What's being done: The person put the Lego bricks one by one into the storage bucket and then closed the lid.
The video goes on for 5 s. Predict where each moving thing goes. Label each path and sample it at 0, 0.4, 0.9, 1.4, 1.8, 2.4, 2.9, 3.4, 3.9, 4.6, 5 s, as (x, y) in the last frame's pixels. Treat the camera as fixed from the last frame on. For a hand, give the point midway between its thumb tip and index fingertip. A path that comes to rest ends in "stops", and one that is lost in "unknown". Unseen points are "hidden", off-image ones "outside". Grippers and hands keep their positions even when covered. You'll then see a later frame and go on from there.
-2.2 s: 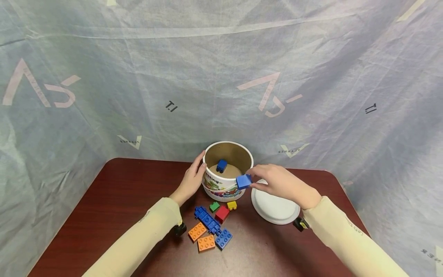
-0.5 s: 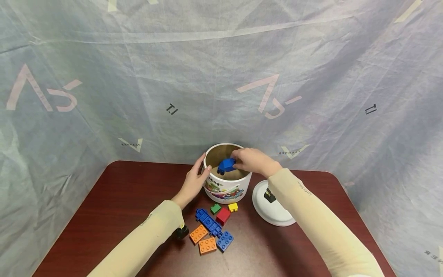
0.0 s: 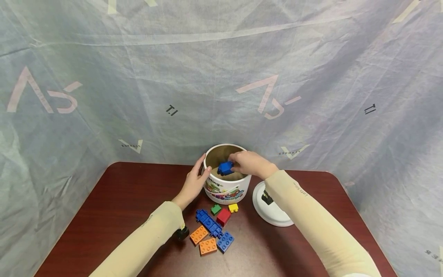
blue square Lego brick: (226, 168) (236, 170) stops
right hand: (232, 168) (231, 167) (231, 170) (237, 176) (243, 182) (243, 196) (240, 207) (237, 210) stops

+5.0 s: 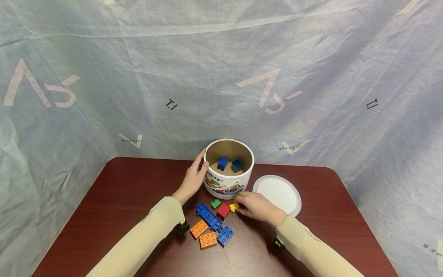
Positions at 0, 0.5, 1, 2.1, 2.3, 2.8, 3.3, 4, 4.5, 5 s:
small yellow Lego brick: (234, 207) (235, 208) (237, 209) (240, 204) (240, 202) (241, 191) (243, 174) (239, 157) (234, 153) (230, 155)
right hand: (236, 208) (238, 210) (235, 209) (240, 207) (241, 205) (242, 195) (244, 177) (240, 161) (236, 155) (232, 158)

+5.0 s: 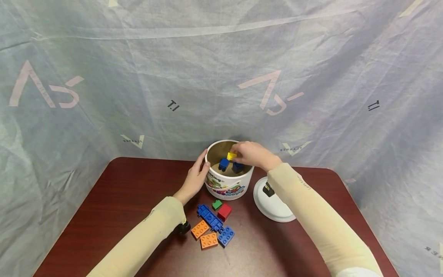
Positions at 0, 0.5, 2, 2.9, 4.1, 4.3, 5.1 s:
small yellow Lego brick: (231, 156) (228, 159) (232, 172) stops
right hand: (233, 159) (230, 162) (237, 170) (237, 204) (229, 235) (229, 235) (238, 234)

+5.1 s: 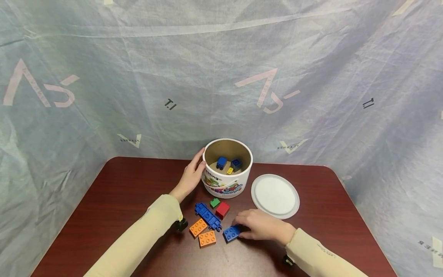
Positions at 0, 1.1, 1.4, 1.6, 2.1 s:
flat blue six-stud Lego brick: (232, 233) (242, 209) (243, 198) (244, 189) (240, 173)
right hand: (236, 232) (248, 210) (249, 199) (250, 190) (246, 174)

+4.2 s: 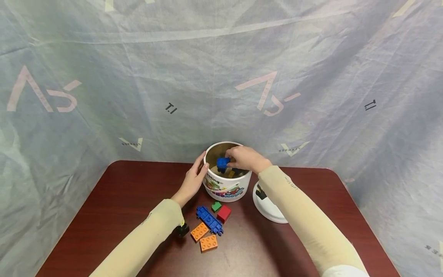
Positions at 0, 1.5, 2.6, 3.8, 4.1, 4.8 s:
red square Lego brick: (224, 214) (224, 214) (224, 214) (224, 215) (226, 215) (236, 212)
right hand: (228, 164) (237, 171) (236, 203) (226, 214) (228, 215) (238, 211)

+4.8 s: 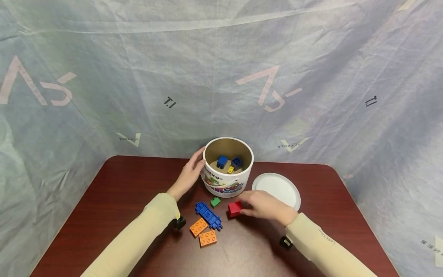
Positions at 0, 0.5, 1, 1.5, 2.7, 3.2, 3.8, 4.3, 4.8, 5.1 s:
red square Lego brick: (235, 209) (242, 200) (244, 186) (241, 177) (236, 157) (232, 154) (228, 156) (224, 159) (217, 169) (217, 169)
right hand: (238, 208) (245, 201) (247, 187) (244, 178) (239, 158) (235, 154) (230, 156) (227, 159) (223, 160) (227, 159)

